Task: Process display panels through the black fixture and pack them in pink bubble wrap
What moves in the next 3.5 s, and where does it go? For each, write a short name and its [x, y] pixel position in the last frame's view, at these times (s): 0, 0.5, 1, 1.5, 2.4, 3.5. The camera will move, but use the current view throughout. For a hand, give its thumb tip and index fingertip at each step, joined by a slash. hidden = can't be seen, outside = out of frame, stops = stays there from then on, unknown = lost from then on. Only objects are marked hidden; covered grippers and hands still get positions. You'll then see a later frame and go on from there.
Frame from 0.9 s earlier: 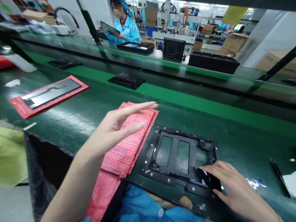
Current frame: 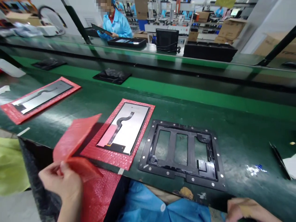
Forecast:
pink bubble wrap sheet: [76, 147] [107, 180] stops
display panel with ribbon cable: [125, 128] [125, 128] [127, 127] [122, 127] hidden [195, 153]
left hand: [67, 164]/[59, 169] [80, 154]/[76, 151] [116, 121]/[111, 125] [116, 120]/[106, 123] [142, 143]/[152, 124] [158, 156]/[157, 135]

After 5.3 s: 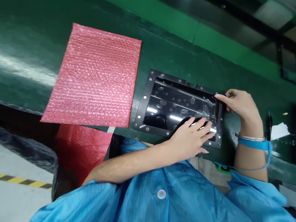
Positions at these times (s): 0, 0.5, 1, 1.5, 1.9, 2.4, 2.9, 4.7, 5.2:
display panel with ribbon cable: [181, 111] [194, 116] [232, 119] [208, 97] [203, 98] [208, 91] [196, 75] outside outside
thin black plastic frame: [288, 63] [288, 63] [288, 63] [288, 63] [288, 63] [288, 63] [288, 63] [288, 63] [248, 12]
left hand: [206, 150]/[211, 134] [204, 120]/[210, 109] [213, 95]/[207, 81] [211, 92]/[206, 83] [209, 82]/[207, 75] [172, 53]/[166, 74] [143, 39]/[147, 63] [131, 18]/[146, 32] [139, 22]/[149, 36]
right hand: [213, 93]/[225, 101] [216, 93]/[226, 101] [231, 87]/[226, 97] [242, 87]/[231, 103] [241, 88]/[239, 107] [245, 87]/[236, 91] [239, 89]/[221, 95] [215, 9]/[214, 15] [219, 44]/[227, 37]

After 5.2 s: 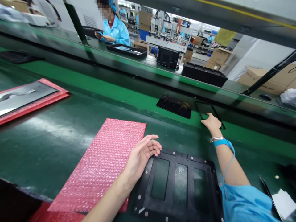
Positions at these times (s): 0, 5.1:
display panel with ribbon cable: [21, 97] [97, 143]
thin black plastic frame: [210, 115] [186, 195]
stack of pink bubble wrap with a panel inside: [27, 103] [87, 170]
left hand: [154, 138]/[158, 139] [82, 140]/[79, 140]

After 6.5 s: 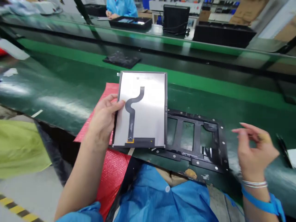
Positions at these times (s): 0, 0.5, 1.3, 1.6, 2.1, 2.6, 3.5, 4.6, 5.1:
display panel with ribbon cable: [141, 110] [180, 123] [199, 138] [197, 138] [195, 138] [195, 138] [194, 138] [194, 136] [189, 136]
left hand: [127, 102]/[120, 97] [169, 112]/[168, 101] [165, 136]/[163, 114] [166, 137]/[164, 115] [166, 137]/[163, 114] [166, 137]/[163, 115] [166, 138]/[165, 116] [166, 139]/[170, 126] [176, 140]/[180, 128]
right hand: [240, 133]/[240, 126] [190, 142]/[180, 134] [221, 133]/[227, 136] [218, 134]/[225, 139] [217, 133]/[221, 131] [219, 134]/[222, 132] [216, 133]/[221, 134] [214, 132]/[218, 131] [217, 119]/[228, 132]

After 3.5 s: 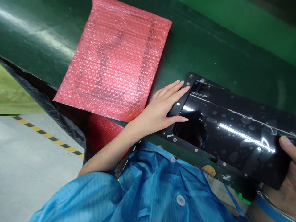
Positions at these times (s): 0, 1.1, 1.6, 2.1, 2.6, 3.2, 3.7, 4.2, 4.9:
display panel with ribbon cable: [235, 134] [234, 130] [232, 126] [223, 124] [244, 133] outside outside hidden hidden
left hand: [192, 125]/[195, 88] [186, 122]/[197, 106] [201, 128]/[213, 113] [236, 171]/[244, 157] [241, 101]/[238, 92] [262, 44]/[235, 51] [281, 31]/[224, 54] outside/[231, 61] [195, 4]/[187, 27]
right hand: [272, 135]/[281, 139] [274, 134]/[273, 131] [281, 114]/[280, 134] [254, 110]/[276, 125] [285, 103]/[278, 115] outside/[288, 124] outside/[293, 112] outside outside

